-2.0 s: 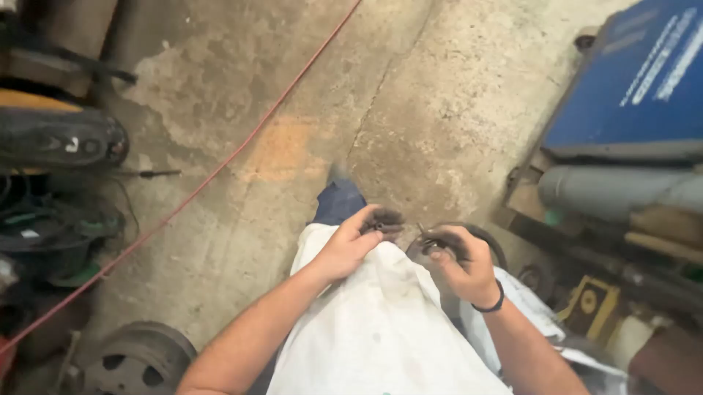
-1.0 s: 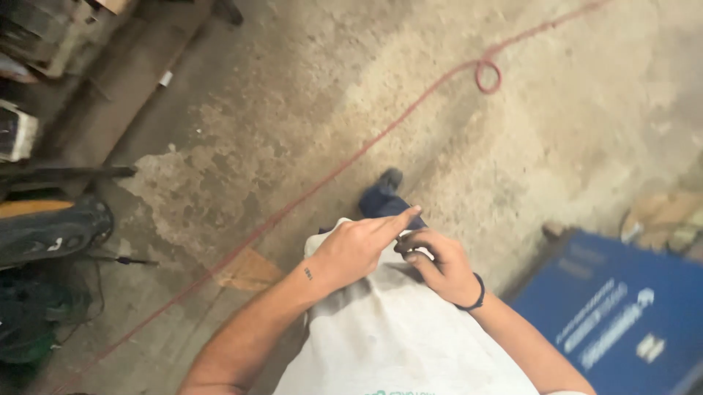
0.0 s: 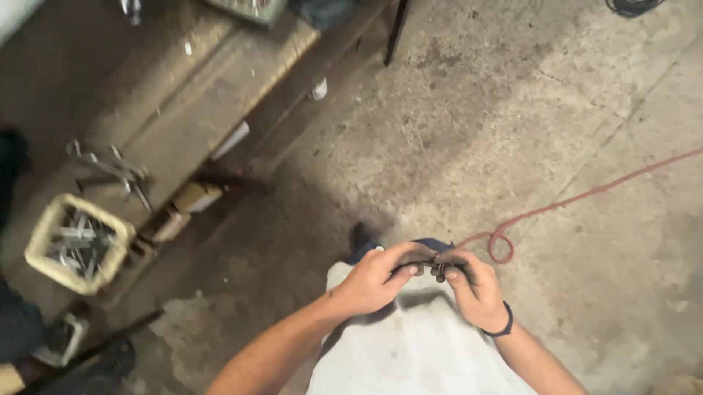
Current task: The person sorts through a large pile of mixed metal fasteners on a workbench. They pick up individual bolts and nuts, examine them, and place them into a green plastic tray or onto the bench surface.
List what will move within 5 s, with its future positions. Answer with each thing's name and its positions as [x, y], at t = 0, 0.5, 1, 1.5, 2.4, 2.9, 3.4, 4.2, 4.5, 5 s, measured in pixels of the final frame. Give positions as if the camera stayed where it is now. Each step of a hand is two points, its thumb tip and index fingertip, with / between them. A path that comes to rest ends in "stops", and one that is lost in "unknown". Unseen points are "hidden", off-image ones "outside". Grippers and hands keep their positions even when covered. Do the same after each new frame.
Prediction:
bolt with washers: [438, 268] [392, 82] outside outside outside outside outside outside outside outside
left hand: [415, 267]/[429, 253] [372, 79]/[382, 77] outside outside outside outside outside outside outside outside
right hand: [450, 270]/[441, 261] [407, 72]/[393, 77] outside outside outside outside outside outside outside outside

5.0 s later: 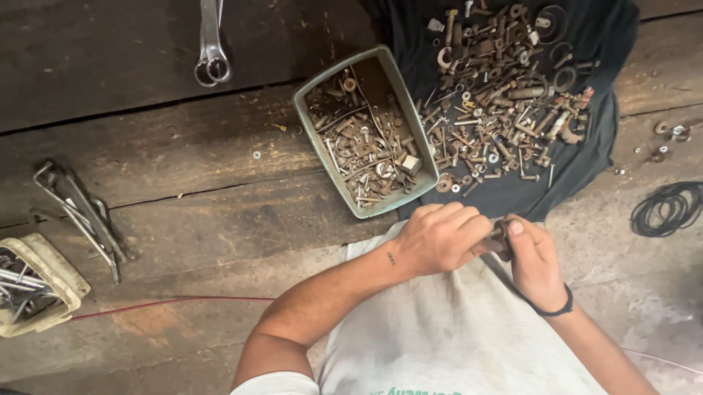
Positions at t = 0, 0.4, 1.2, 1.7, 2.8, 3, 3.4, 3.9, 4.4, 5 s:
bolt with washers: [500, 236] [501, 236] [490, 227] [481, 224] [470, 220] stops
left hand: [495, 244]/[477, 234] [488, 245]/[478, 235] [478, 222]/[465, 235] [467, 222]/[466, 214] [341, 132]/[335, 88] [338, 130]/[338, 90] [334, 111]/[344, 100] [347, 136]/[335, 105] [352, 164]/[355, 127] [391, 186]/[397, 141]
right hand: [513, 222]/[500, 250] [511, 226]/[504, 253] [486, 232]/[491, 215] [473, 230]/[474, 209] [462, 226]/[459, 207] [460, 225]/[457, 206] [458, 225]/[455, 206] [459, 224]/[458, 203] [456, 226]/[457, 205] [461, 223]/[462, 203]

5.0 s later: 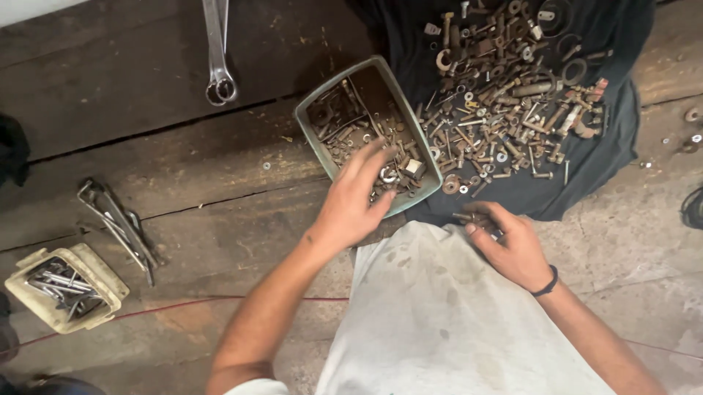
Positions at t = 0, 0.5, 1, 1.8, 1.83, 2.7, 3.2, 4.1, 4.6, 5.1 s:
left hand: [391, 192]/[394, 148] [367, 204]/[350, 169] [364, 187]/[351, 157] [359, 180]/[354, 158] [359, 179]/[353, 155] [377, 181]/[396, 160] [355, 178]/[351, 164] [385, 192]/[395, 174] [362, 164]/[366, 154] [385, 206]/[391, 172]

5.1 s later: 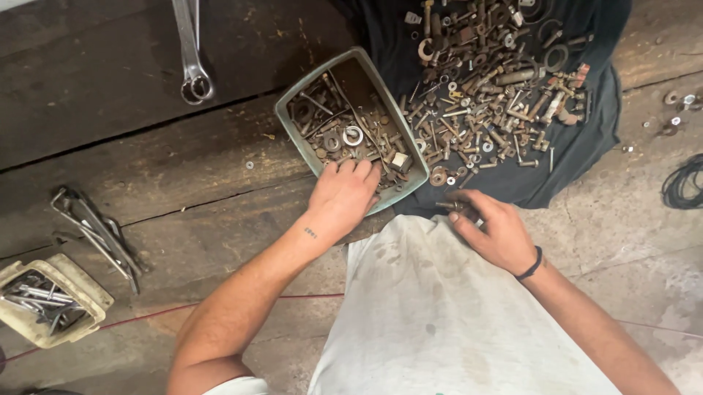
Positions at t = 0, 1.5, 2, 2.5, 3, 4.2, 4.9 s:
bolt with washers: [458, 206] [461, 204] [475, 204] [470, 207] stops
left hand: [373, 201]/[378, 166] [380, 199]/[371, 188] [355, 160]/[342, 136] [354, 196]/[358, 195] [362, 192]/[372, 188] [353, 201]/[351, 205] [331, 163]/[339, 152]
right hand: [451, 215]/[450, 196] [454, 213]/[454, 192] [466, 212]/[467, 191] [462, 215]/[462, 193] [454, 215]/[454, 195] [458, 215]/[458, 194] [459, 213]/[459, 192]

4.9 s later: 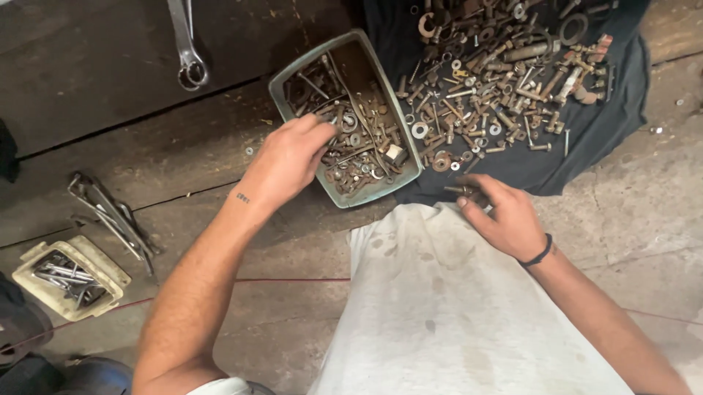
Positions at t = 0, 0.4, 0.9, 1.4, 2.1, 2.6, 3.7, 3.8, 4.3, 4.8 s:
bolt with washers: [467, 191] [461, 192] [452, 196] [454, 195] [452, 190] [453, 192] [447, 194] [448, 193] [455, 190] [451, 187]
square metal block: [395, 153] [395, 153] [395, 153] [395, 153] [395, 153] [395, 153] [395, 153] [395, 153] [362, 84] [370, 109]
left hand: [325, 149]/[332, 137] [348, 223]/[344, 201] [354, 204]/[349, 172] [353, 221]/[362, 178] [347, 219]/[354, 168] [351, 214]/[342, 168] [384, 173]/[377, 145] [401, 164]/[392, 136] [346, 95]/[344, 73] [335, 135]/[334, 119]
right hand: [459, 200]/[459, 178] [454, 202]/[454, 180] [443, 205]/[445, 184] [448, 204]/[449, 183] [446, 201]/[447, 180] [447, 202]/[448, 181] [440, 203]/[443, 182] [443, 203]/[444, 181] [451, 201]/[450, 181] [444, 199]/[444, 177]

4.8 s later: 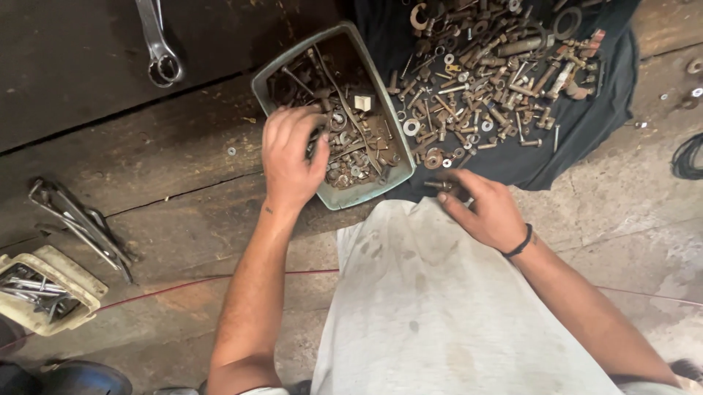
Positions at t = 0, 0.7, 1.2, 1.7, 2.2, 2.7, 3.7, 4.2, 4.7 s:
bolt with washers: [446, 185] [460, 191] [516, 194] [612, 192] [649, 235] [634, 249] [613, 265] [603, 273] [590, 259]
small metal nut: hidden hidden hidden [445, 191] [582, 225] [581, 233] [602, 271] [587, 275] [591, 266]
left hand: [327, 134]/[325, 117] [379, 144]/[375, 144] [381, 135]/[377, 136] [470, 188]/[452, 180] [596, 237]/[575, 213] [592, 244]/[575, 222] [607, 280]/[601, 273] [600, 283]/[583, 272] [591, 270]/[587, 276]
right hand: [439, 197]/[439, 175] [449, 200]/[451, 176] [506, 201]/[504, 178] [605, 204]/[600, 180] outside/[682, 234] [687, 267]/[667, 248] [633, 256]/[600, 254] [620, 291]/[594, 260] [580, 235]/[601, 265]

